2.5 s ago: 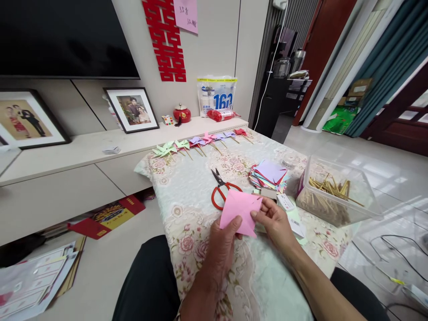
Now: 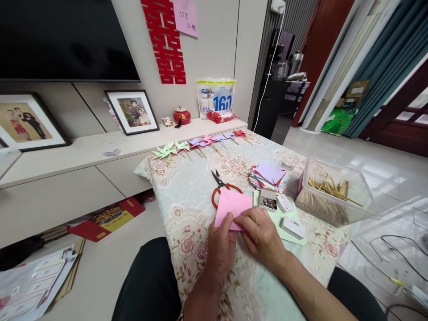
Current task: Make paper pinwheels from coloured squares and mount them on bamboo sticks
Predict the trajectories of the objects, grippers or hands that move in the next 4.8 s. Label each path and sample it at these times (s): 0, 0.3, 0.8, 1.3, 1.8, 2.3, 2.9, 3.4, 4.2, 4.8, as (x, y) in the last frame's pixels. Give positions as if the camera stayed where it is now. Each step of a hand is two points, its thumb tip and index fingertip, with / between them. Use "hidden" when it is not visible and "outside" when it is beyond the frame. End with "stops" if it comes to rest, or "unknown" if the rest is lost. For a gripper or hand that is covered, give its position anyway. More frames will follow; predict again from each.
pink paper square for pinwheel: (233, 209) (231, 211) (233, 209) (235, 210) (235, 210) (235, 211) (241, 222) (243, 224) (243, 223) (229, 219)
left hand: (235, 211)/(235, 208) (232, 210)/(232, 207) (236, 213)/(238, 213) (238, 214)/(239, 212) (241, 217)/(242, 217) (242, 221)/(239, 214) (233, 230)/(235, 211) (235, 229)/(238, 206) (244, 223)/(242, 220) (231, 217)/(232, 215)
right hand: (244, 224)/(235, 222) (246, 225)/(236, 225) (239, 222)/(239, 227) (239, 221)/(243, 225) (238, 219)/(245, 224) (240, 217)/(246, 220) (250, 215)/(243, 194) (244, 224)/(243, 194) (241, 222)/(243, 197) (252, 217)/(250, 216)

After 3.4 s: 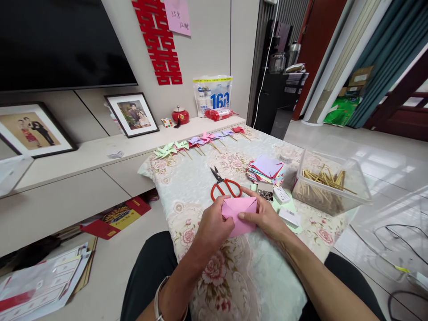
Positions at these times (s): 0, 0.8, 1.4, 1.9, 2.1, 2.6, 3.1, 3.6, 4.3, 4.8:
pink paper square for pinwheel: (239, 215) (239, 214) (225, 211) (221, 210) (223, 212) (228, 212) (229, 213) (230, 212) (230, 211) (236, 219)
left hand: (231, 220)/(234, 199) (239, 214)/(238, 211) (226, 209)/(228, 208) (225, 208)/(222, 212) (228, 210)/(227, 212) (234, 215)/(232, 217) (234, 217)/(233, 218) (234, 219)/(233, 222) (232, 218)/(233, 220) (230, 226)/(229, 228)
right hand: (239, 214)/(240, 188) (237, 213)/(239, 191) (247, 208)/(244, 207) (237, 221)/(230, 223) (236, 223)/(231, 225) (237, 219)/(239, 225) (237, 220)/(239, 225) (236, 220)/(240, 226) (239, 215)/(242, 220) (239, 221)/(232, 197)

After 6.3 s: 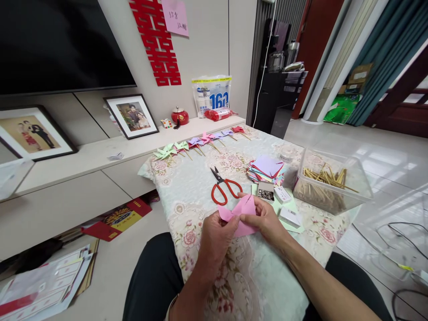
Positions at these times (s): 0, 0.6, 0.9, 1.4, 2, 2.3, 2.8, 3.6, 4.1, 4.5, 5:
pink paper square for pinwheel: (240, 214) (219, 212) (222, 214) (226, 215) (230, 219) (230, 219) (230, 220) (230, 222) (230, 223) (231, 223) (235, 225)
left hand: (242, 218)/(238, 218) (220, 211)/(219, 213) (223, 213)/(221, 215) (228, 217)/(226, 219) (232, 221)/(228, 224) (232, 222)/(229, 225) (235, 223)/(235, 224) (236, 224)/(233, 227) (234, 226)/(232, 229) (228, 225)/(228, 228) (231, 229)/(229, 229)
right hand: (239, 216)/(238, 196) (240, 216)/(237, 218) (236, 223)/(230, 224) (235, 225)/(237, 232) (234, 223)/(241, 229) (234, 223)/(241, 229) (235, 225)/(241, 230) (234, 225)/(242, 231) (234, 226)/(241, 232) (245, 209)/(246, 212) (235, 226)/(230, 204)

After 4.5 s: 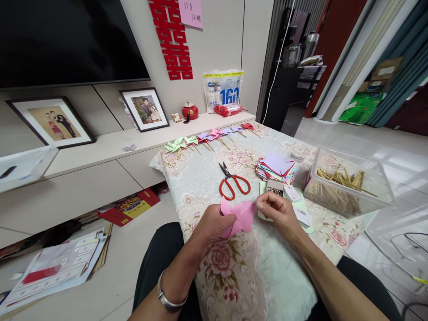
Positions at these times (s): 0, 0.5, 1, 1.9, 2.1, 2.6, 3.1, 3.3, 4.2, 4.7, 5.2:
pink paper square for pinwheel: (239, 218) (243, 219) (246, 222) (246, 210) (245, 211) (244, 213) (234, 214) (231, 213) (236, 214) (237, 217) (237, 218)
left hand: (237, 219)/(236, 222) (239, 224)/(238, 223) (242, 223)/(244, 221) (253, 218)/(251, 210) (250, 213)/(247, 212) (244, 215)/(242, 217) (237, 212)/(238, 211) (235, 213)/(236, 212) (240, 219)/(239, 219) (242, 219)/(242, 219) (244, 221)/(241, 221)
right hand: (254, 204)/(255, 207) (244, 221)/(239, 199) (246, 223)/(239, 197) (249, 211)/(248, 188) (249, 211)/(248, 191) (245, 213)/(244, 197) (249, 213)/(245, 198) (248, 218)/(241, 213) (243, 218)/(247, 225) stops

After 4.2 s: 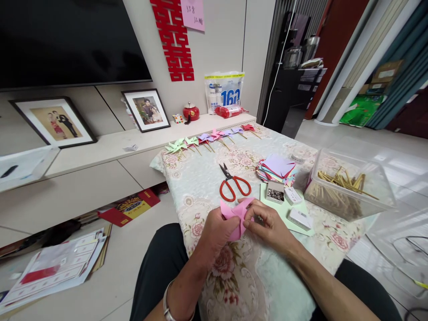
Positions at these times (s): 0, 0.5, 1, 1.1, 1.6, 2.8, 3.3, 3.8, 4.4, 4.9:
pink paper square for pinwheel: (237, 216) (237, 218) (237, 220) (237, 220) (237, 220) (234, 202) (232, 201) (234, 204) stops
left hand: (241, 220)/(239, 221) (243, 221)/(243, 221) (244, 223)/(242, 222) (244, 223)/(241, 223) (245, 224)/(242, 225) (237, 202)/(234, 203) (236, 204)/(232, 204) (237, 204)/(234, 205) stops
right hand: (244, 220)/(248, 227) (245, 221)/(248, 226) (245, 222)/(248, 226) (245, 222)/(248, 226) (246, 222)/(249, 227) (275, 190)/(271, 192) (274, 193)/(277, 196) (276, 190)/(276, 195) (275, 192)/(273, 192) (276, 192)/(275, 196)

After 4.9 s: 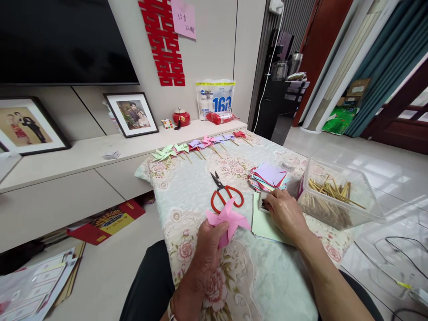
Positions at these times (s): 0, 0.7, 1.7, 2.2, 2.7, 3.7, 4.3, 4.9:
pink paper square for pinwheel: (228, 219) (228, 220) hidden hidden (225, 219) (221, 218) (220, 218) (218, 216)
small metal thumbtack: hidden hidden hidden hidden (245, 216) (242, 218) (238, 220) (240, 224)
right hand: (269, 202)/(268, 207) (273, 199)/(272, 204) (268, 201)/(269, 204) (269, 199)/(268, 203) (246, 215)/(243, 218) (247, 220)/(243, 218) (244, 223)/(240, 224) (247, 230)/(241, 233)

